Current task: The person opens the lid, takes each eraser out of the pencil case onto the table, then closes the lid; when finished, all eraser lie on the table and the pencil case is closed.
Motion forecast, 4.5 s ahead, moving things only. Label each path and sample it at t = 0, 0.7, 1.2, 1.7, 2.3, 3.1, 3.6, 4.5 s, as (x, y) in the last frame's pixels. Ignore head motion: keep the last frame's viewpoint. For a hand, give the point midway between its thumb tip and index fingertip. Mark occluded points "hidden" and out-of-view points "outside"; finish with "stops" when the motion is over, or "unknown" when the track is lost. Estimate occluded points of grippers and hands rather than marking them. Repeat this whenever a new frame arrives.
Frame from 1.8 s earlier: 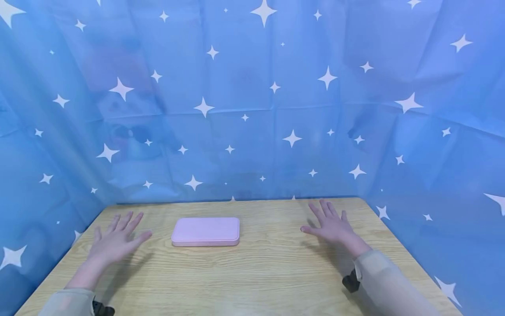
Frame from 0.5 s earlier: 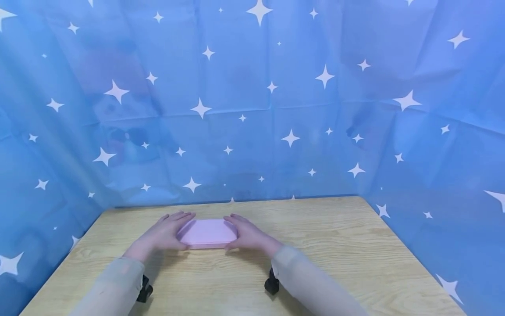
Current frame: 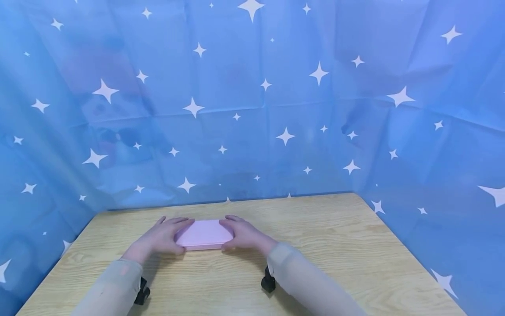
pink pencil case: (204, 234) (204, 235) (204, 235) (205, 235) (201, 236) (202, 229) (203, 225) (204, 224)
left hand: (194, 235) (197, 238) (198, 240) (197, 238) (181, 231) (179, 224) (185, 210) (187, 227)
right hand: (226, 235) (227, 235) (226, 237) (226, 235) (227, 223) (233, 205) (234, 216) (230, 228)

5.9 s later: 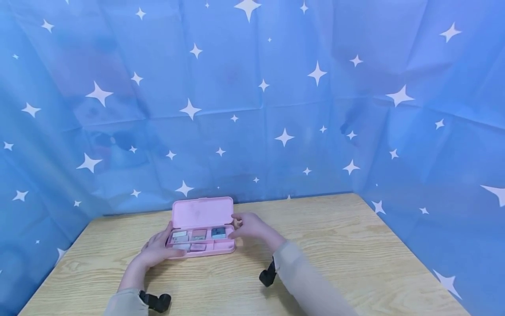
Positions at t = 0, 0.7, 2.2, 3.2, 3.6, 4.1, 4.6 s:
light blue eraser: (219, 237) (219, 237) (220, 235) (221, 233) (221, 231) (229, 229) (240, 227)
right hand: (235, 226) (228, 230) (224, 236) (226, 233) (228, 232) (235, 229) (247, 226)

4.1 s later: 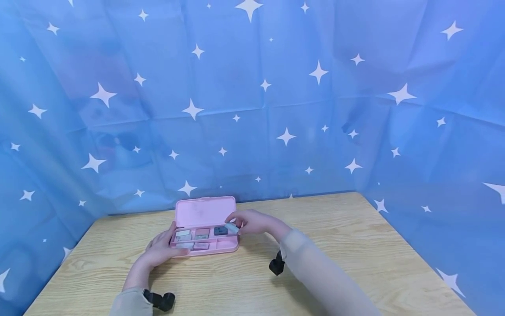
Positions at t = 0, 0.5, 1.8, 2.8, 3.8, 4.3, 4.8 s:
light blue eraser: (232, 228) (243, 226) (255, 223) (254, 226) (255, 230) stops
right hand: (237, 228) (249, 225) (260, 223) (260, 226) (246, 219) (230, 224) (228, 229)

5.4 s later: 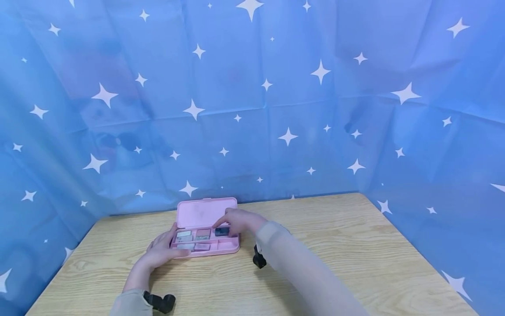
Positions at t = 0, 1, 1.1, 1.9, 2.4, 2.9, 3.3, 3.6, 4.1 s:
dark blue eraser: (222, 232) (223, 231) (223, 231) (229, 224) (233, 221) (241, 219) (252, 218) (257, 216) (265, 218)
right hand: (227, 232) (228, 233) (228, 234) (236, 225) (239, 222) (245, 220) (256, 219) (262, 218) (270, 220)

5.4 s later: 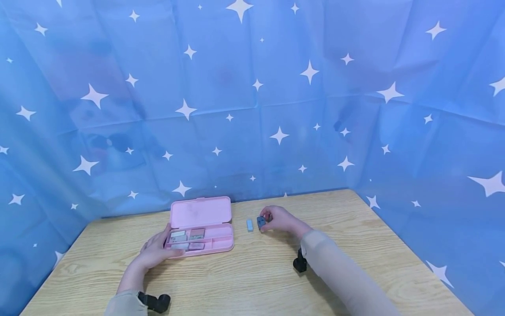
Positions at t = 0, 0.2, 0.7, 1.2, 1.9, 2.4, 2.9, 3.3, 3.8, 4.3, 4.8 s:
gray-green eraser: (196, 237) (196, 237) (196, 237) (196, 237) (196, 237) (196, 237) (196, 237) (196, 237) (196, 236) (197, 236) (199, 226)
right hand: (266, 225) (266, 224) (265, 225) (266, 223) (237, 218) (213, 225) (205, 231) (201, 235) (201, 236) (201, 236) (206, 226)

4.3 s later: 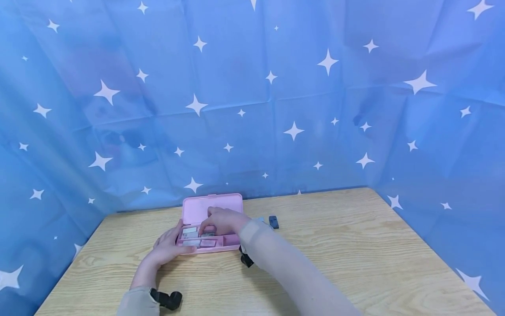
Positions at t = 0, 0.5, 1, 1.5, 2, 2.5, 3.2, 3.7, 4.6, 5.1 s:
gray-green eraser: (208, 233) (210, 224) (226, 222) (232, 219) (249, 215) (261, 216) (276, 214) (284, 216) (286, 220) (286, 221)
right hand: (212, 234) (217, 224) (232, 223) (238, 220) (254, 215) (267, 216) (282, 215) (291, 217) (293, 221) (293, 223)

